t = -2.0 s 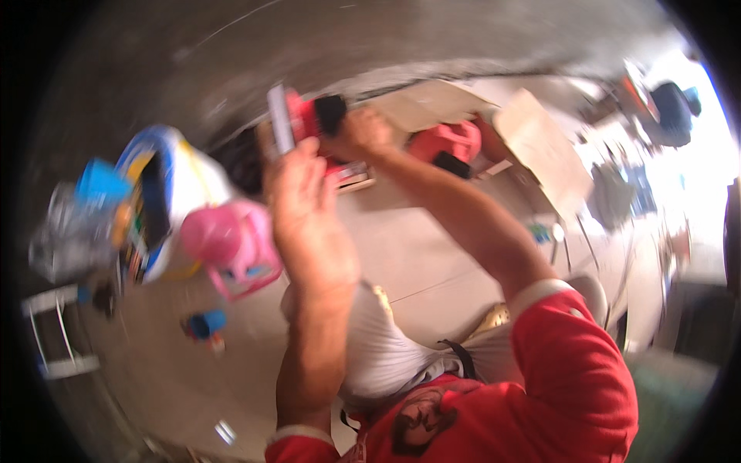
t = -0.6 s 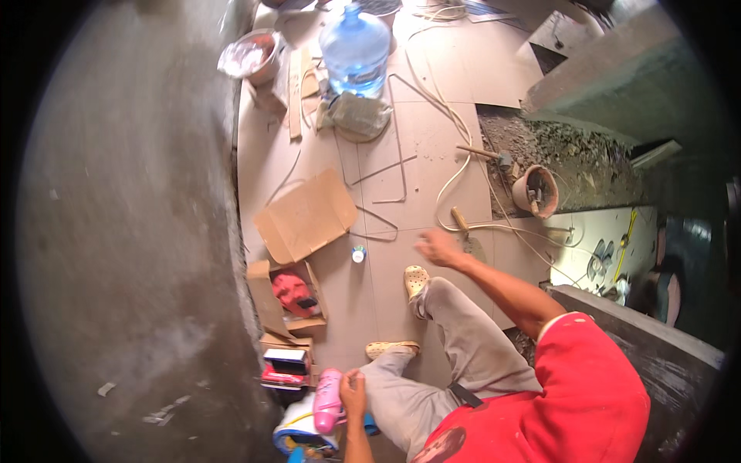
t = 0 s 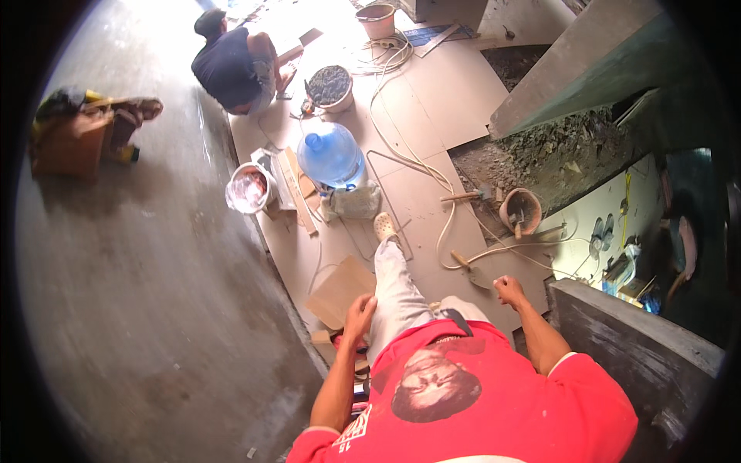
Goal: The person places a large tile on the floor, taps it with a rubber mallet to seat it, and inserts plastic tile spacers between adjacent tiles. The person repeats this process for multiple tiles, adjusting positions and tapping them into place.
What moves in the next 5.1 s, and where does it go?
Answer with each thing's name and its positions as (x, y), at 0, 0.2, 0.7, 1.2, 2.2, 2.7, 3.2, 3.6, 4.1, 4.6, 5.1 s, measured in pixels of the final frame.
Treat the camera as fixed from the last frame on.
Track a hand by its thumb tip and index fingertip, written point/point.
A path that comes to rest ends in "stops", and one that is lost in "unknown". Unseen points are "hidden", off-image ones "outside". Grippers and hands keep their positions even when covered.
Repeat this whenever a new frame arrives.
left hand: (374, 300)/(372, 298) (360, 231)/(355, 231) (376, 182)/(365, 178) (382, 94)/(375, 97) (364, 41)/(364, 43) (361, 25)/(361, 27) (411, 38)/(414, 40) (456, 68)/(459, 68) (434, 60)/(436, 60) (446, 71)/(446, 71) (438, 73)/(439, 73)
right hand: (494, 283)/(495, 285) (481, 264)/(481, 266) (466, 250)/(461, 258) (462, 169)/(463, 184) (415, 114)/(417, 121) (396, 100)/(398, 111) (458, 147)/(453, 153) (483, 218)/(483, 220) (490, 222)/(491, 224) stops

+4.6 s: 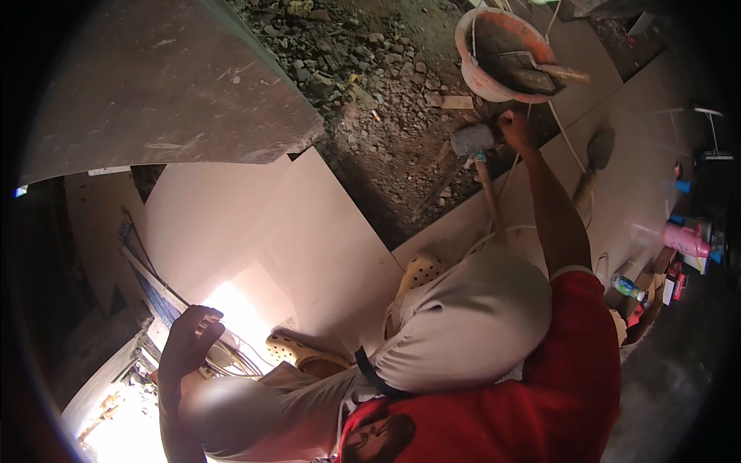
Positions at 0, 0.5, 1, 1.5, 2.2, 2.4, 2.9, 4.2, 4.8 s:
small thin tile spacer: hidden hidden (487, 119) (374, 210) (374, 221) (384, 216) (414, 200) (389, 212) (412, 202)
left hand: (217, 328)/(216, 317) (229, 331)/(228, 322) (240, 320)/(237, 311) (364, 225)/(363, 208) (365, 220)/(364, 216) (353, 210)/(357, 204) (392, 195)/(396, 191) (374, 214)/(377, 207) (398, 203)/(401, 204)
right hand: (497, 118)/(499, 119) (489, 119)/(496, 118) (499, 128)/(496, 120) (384, 221)/(382, 216) (385, 222)/(384, 219) (396, 223)/(395, 221) (421, 211)/(420, 208) (394, 206)/(391, 210) (419, 186)/(419, 182)

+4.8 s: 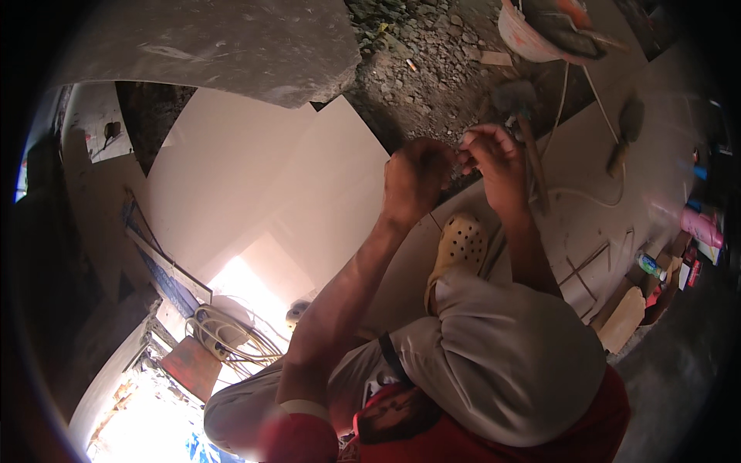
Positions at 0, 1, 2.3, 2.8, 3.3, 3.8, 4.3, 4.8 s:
small thin tile spacer: (459, 155) (421, 154) (356, 249) (391, 239) (498, 122) (463, 175) (435, 144) hidden
left hand: (445, 155)/(445, 158) (418, 171)/(415, 162) (320, 276)/(283, 247) (334, 275)/(304, 242) (327, 279)/(298, 246) (241, 331)/(229, 302) (353, 272)/(300, 251) (356, 259)/(304, 245)
right hand: (467, 139)/(465, 134) (431, 160)/(426, 142) (350, 254)/(351, 248) (386, 244)/(385, 237) (484, 127)/(488, 124) (454, 178)/(455, 173) (437, 154)/(436, 141) (514, 137)/(525, 129)

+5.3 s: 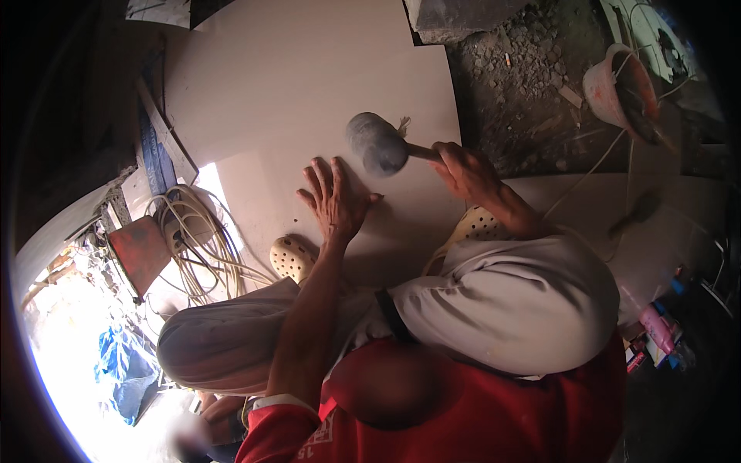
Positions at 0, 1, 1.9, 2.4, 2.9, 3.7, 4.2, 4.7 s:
rubber mallet with wooden handle: (411, 150) (370, 76) (278, 5) (273, 9) (284, 23) (306, 46) (297, 43) (286, 58)
left hand: (376, 197)/(332, 159) (333, 121)/(279, 81) unknown
right hand: (433, 160)/(438, 148) (423, 110)/(428, 102) (318, 44)/(333, 41) (312, 34)/(330, 33) (321, 62)/(334, 57) (353, 67)/(374, 66) (335, 76)/(354, 70) (344, 81)/(362, 74)

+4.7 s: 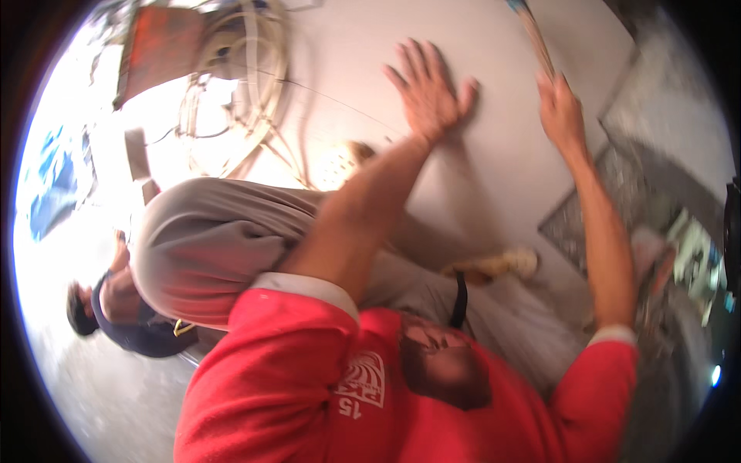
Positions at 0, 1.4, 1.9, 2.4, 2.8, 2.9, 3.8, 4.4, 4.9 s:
rubber mallet with wooden handle: (524, 16) (573, 115) (544, 95) (567, 95) (545, 119) (551, 104) (562, 117) outside (542, 8)
right hand: (540, 81)/(547, 87) (558, 136)/(564, 140) (558, 131)/(564, 139) (558, 143)/(563, 149) (556, 163)/(564, 167) (556, 165)/(564, 170) (563, 164)/(567, 172) (531, 45)/(543, 38) (539, 43)/(550, 47)

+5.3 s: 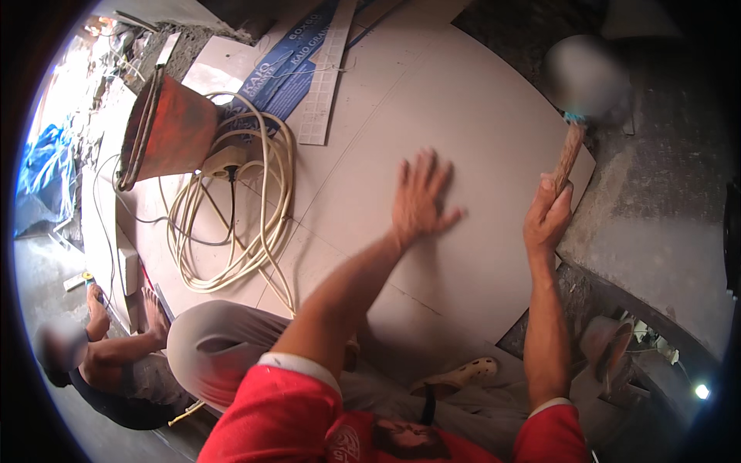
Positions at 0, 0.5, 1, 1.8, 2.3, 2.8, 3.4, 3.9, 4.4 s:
rubber mallet with wooden handle: (573, 133) (538, 183) (546, 201) (543, 222) (572, 241) (546, 242) (591, 187) (546, 190) (578, 174)
left hand: (462, 210)/(445, 161) (442, 147)/(398, 104) (434, 151)/(403, 106) (467, 236)/(470, 182) (450, 311)/(480, 261) (437, 317)/(478, 264) (440, 319)/(479, 267) (442, 321)/(479, 270) (458, 242)/(439, 189)
right hand: (542, 185)/(544, 184) (514, 214)/(516, 215) (519, 248)/(520, 254) (520, 254)/(520, 262) (560, 245)/(556, 255) (526, 261)/(527, 270) (553, 233)/(542, 241) (535, 216)/(533, 225) (540, 211)/(545, 211)

